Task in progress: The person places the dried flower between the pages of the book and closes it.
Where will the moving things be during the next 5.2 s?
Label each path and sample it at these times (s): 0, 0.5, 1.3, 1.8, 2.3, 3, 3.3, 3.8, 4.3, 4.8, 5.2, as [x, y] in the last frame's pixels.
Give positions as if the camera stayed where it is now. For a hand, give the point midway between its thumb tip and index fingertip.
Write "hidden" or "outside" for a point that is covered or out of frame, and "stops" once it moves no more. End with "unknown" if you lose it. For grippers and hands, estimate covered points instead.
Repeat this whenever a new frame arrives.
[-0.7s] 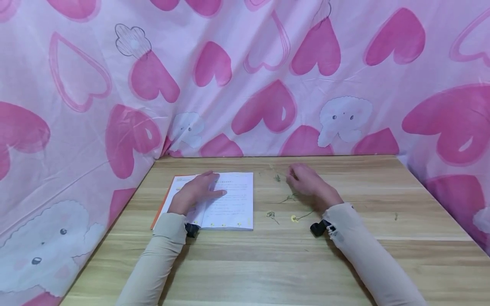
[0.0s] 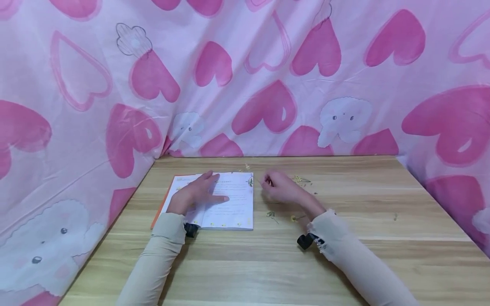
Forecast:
branching dried flower stem: [250, 180] [233, 190] [234, 190] [234, 190] [234, 190] [234, 190] hidden hidden hidden hidden hidden
right hand: [263, 187] [248, 196] [250, 187] [252, 186] [251, 189] [251, 183] [250, 187] stops

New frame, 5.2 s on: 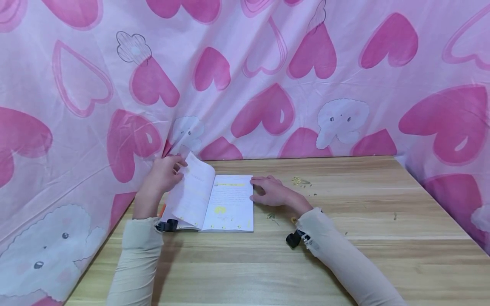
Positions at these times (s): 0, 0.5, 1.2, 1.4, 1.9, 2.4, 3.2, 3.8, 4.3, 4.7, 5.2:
left hand: [183, 172] [176, 183] [178, 194] [179, 194] [207, 179] [227, 189] stops

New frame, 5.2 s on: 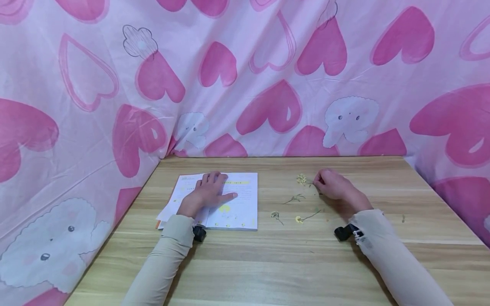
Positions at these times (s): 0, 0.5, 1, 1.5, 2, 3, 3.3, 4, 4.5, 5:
dried sprig with yellow blossoms: [305, 180] [297, 175] [284, 173] [268, 172] [253, 177] [240, 184] stops
left hand: [232, 186] [232, 186] [232, 186] [232, 186] [232, 186] [227, 182] [225, 183] [242, 192] [250, 212] [254, 205]
right hand: [318, 185] [310, 180] [297, 179] [281, 178] [267, 181] [251, 188] [248, 190] [254, 182] stops

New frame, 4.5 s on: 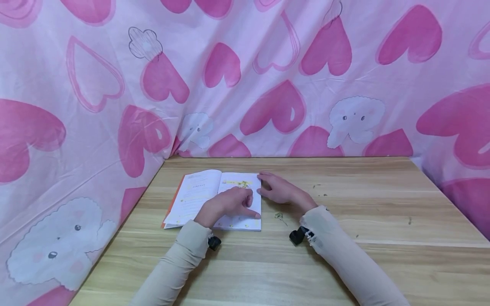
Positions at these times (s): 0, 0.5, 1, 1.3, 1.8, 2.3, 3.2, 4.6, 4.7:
left hand: [254, 213] [257, 205] [256, 197] [249, 193] [240, 182] [226, 172] [199, 167] [185, 188] [188, 183]

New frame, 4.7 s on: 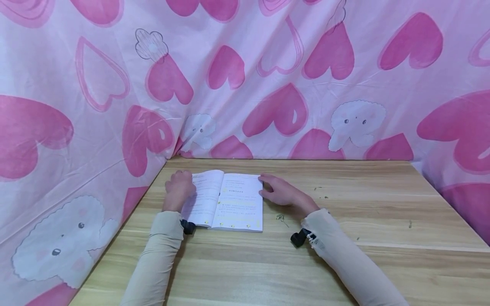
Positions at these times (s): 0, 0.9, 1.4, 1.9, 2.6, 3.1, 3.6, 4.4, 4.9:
green leafy dried sprig: hidden hidden hidden [294, 204] [297, 205] [293, 200] [288, 194] [269, 189] [258, 185]
left hand: [190, 183] [232, 187] stops

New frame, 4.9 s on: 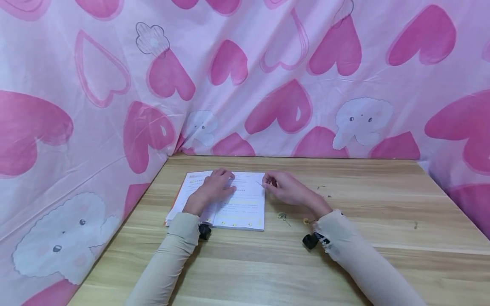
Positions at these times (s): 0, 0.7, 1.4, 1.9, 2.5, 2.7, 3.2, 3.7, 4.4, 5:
green leafy dried sprig: [260, 184] [243, 185] [250, 195] [250, 195] [250, 195] hidden hidden hidden hidden hidden
left hand: [235, 183] [235, 183] [234, 182] [234, 183] [253, 205] [255, 216] [259, 212] [260, 203] [249, 187] [241, 175]
right hand: [265, 188] [247, 189] [251, 188] [263, 184] [264, 182] [263, 182] [263, 182] [263, 183] stops

